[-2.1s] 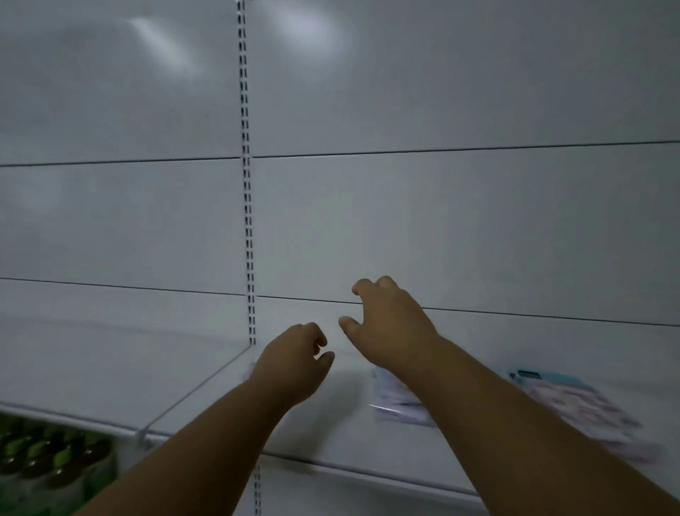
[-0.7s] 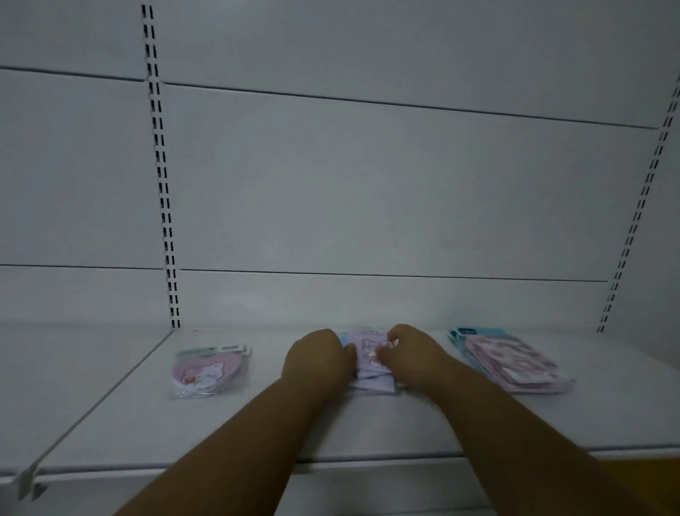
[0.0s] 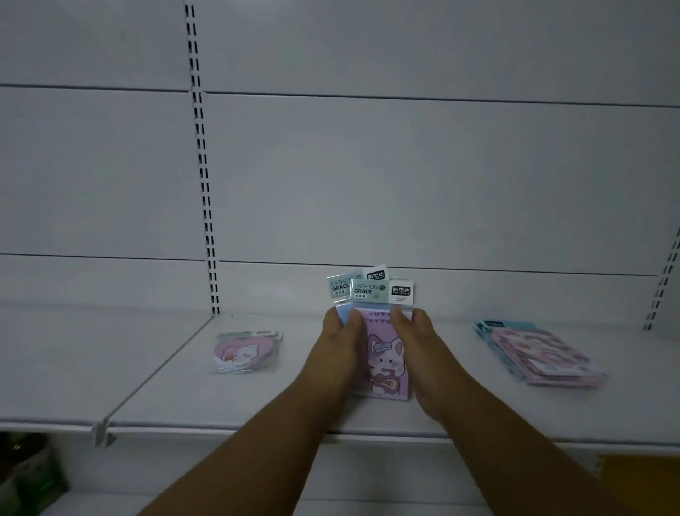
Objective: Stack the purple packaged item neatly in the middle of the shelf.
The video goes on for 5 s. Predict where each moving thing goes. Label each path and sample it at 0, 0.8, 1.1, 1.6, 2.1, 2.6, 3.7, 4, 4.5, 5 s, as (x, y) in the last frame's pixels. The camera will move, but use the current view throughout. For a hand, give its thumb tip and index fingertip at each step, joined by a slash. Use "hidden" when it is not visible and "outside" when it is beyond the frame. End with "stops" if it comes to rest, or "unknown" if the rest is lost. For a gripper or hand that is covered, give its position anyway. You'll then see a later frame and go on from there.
left hand: (356, 309)/(365, 307) (372, 318)/(369, 288) (358, 307)/(351, 281) (361, 307)/(370, 295) (370, 328)/(369, 309) (365, 356)/(366, 324) (358, 340)/(347, 352) (363, 376)/(347, 380) (354, 365)/(346, 372) (359, 358)/(346, 364)
right hand: (392, 309)/(388, 314) (407, 306)/(403, 298) (414, 304)/(400, 295) (427, 294)/(392, 302) (402, 322)/(394, 318) (393, 350)/(394, 325) (392, 329)/(414, 362) (405, 384)/(422, 388) (405, 378)/(414, 383) (405, 372)/(418, 376)

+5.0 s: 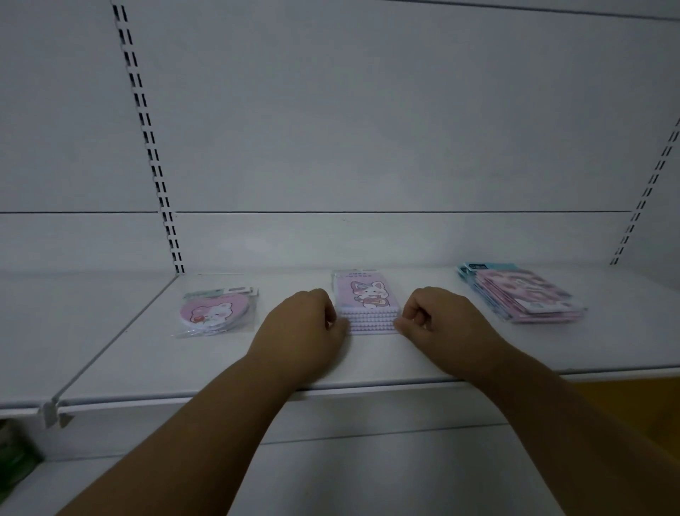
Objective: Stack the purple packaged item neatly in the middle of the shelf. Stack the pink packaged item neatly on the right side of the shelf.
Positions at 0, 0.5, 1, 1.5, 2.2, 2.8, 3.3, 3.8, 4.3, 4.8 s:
left hand: (345, 310)/(332, 317) (343, 311)/(330, 319) (342, 316)/(333, 321) (341, 301)/(331, 314) (347, 275)/(343, 279) (188, 320)/(169, 309) (187, 327)/(186, 311) (181, 329)/(178, 322) (185, 332)/(177, 319) (395, 294)/(385, 289)
right hand: (394, 320)/(407, 324) (395, 321)/(406, 326) (392, 326)/(403, 330) (395, 310)/(405, 316) (422, 287)/(425, 295) (243, 325)/(265, 316) (247, 327)/(260, 340) (237, 334)/(242, 324) (234, 330)/(243, 313) (465, 265)/(470, 258)

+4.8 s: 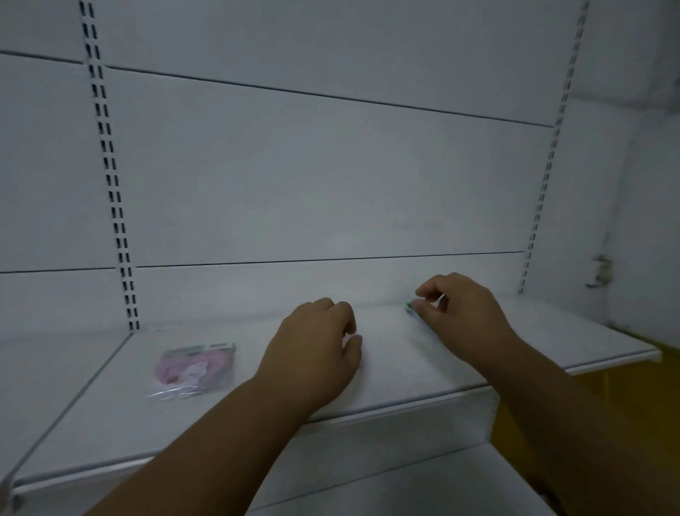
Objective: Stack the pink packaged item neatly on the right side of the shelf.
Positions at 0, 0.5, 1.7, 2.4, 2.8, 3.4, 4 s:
stack of pink packets with blue headers: (418, 314) (451, 323) (437, 317) (441, 327) stops
left hand: (364, 328)/(354, 325) (455, 310)/(434, 324) (438, 318)/(431, 327) (438, 344)/(425, 351) (437, 346)/(421, 349) (436, 335)/(422, 351) (434, 339)/(419, 350)
right hand: (414, 300)/(417, 294) (467, 311)/(471, 318) (460, 312)/(461, 325) (476, 343)/(493, 350) (478, 344)/(486, 349) (482, 335)/(489, 343) (482, 340)/(485, 347)

